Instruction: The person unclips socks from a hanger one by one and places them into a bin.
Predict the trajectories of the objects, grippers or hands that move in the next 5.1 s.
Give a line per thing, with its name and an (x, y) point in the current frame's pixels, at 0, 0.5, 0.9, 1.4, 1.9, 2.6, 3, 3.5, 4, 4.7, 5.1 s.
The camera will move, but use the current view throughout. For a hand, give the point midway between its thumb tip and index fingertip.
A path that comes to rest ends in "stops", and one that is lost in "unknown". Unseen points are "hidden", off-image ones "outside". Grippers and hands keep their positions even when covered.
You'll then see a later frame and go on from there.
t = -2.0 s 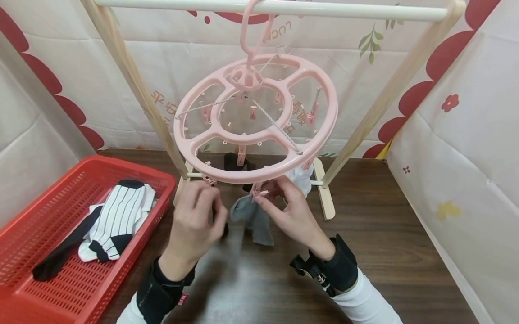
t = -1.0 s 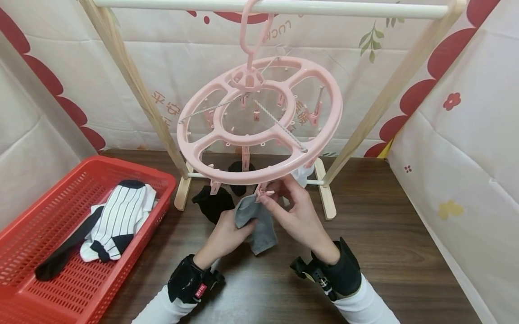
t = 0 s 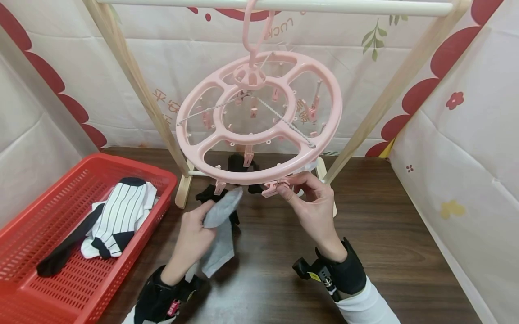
gray sock: (221, 234) (159, 217) (117, 197) (107, 213) stops
long black sock: (214, 197) (214, 197) (214, 197) (214, 197) (214, 197) (249, 220) (256, 227) (259, 230) (253, 231) (233, 232) (202, 224)
left hand: (222, 220) (163, 203) (117, 193) (94, 188) (167, 188) (245, 208) (260, 226) (263, 230) (255, 225) (229, 222) (196, 215)
right hand: (289, 185) (293, 183) (295, 182) (292, 186) (270, 205) (257, 200) (257, 193) (261, 191) (273, 186) (284, 185) (289, 183)

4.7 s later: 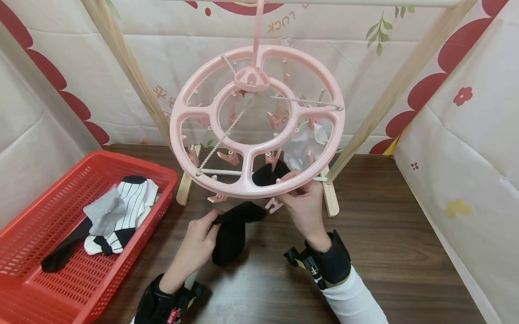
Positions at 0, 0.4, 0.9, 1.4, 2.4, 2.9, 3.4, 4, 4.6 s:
long black sock: (233, 230) (201, 223) (132, 188) (127, 206) stops
short black sock: (270, 174) (270, 174) (270, 174) (270, 174) (270, 174) (270, 174) (270, 174) (262, 188) (267, 199)
left hand: (230, 221) (196, 213) (125, 182) (88, 182) (198, 193) (251, 202) (270, 187) (274, 181) (272, 182)
right hand: (284, 183) (289, 182) (289, 178) (298, 178) (303, 160) (283, 141) unknown

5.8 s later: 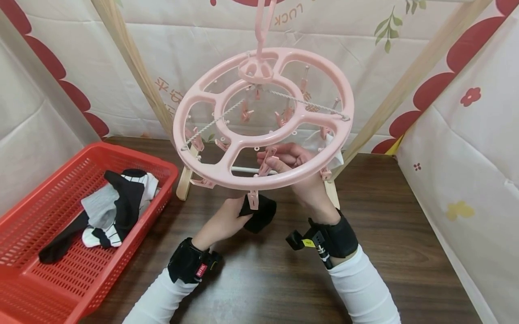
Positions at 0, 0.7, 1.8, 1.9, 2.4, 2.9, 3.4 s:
short black sock: (259, 212) (229, 207) (71, 169) (73, 162) (94, 179) stops
left hand: (263, 201) (232, 203) (87, 173) (82, 171) (116, 170) (135, 173) (159, 184)
right hand: (276, 156) (271, 187) (288, 199) (292, 199) (323, 190) (354, 149) (344, 119)

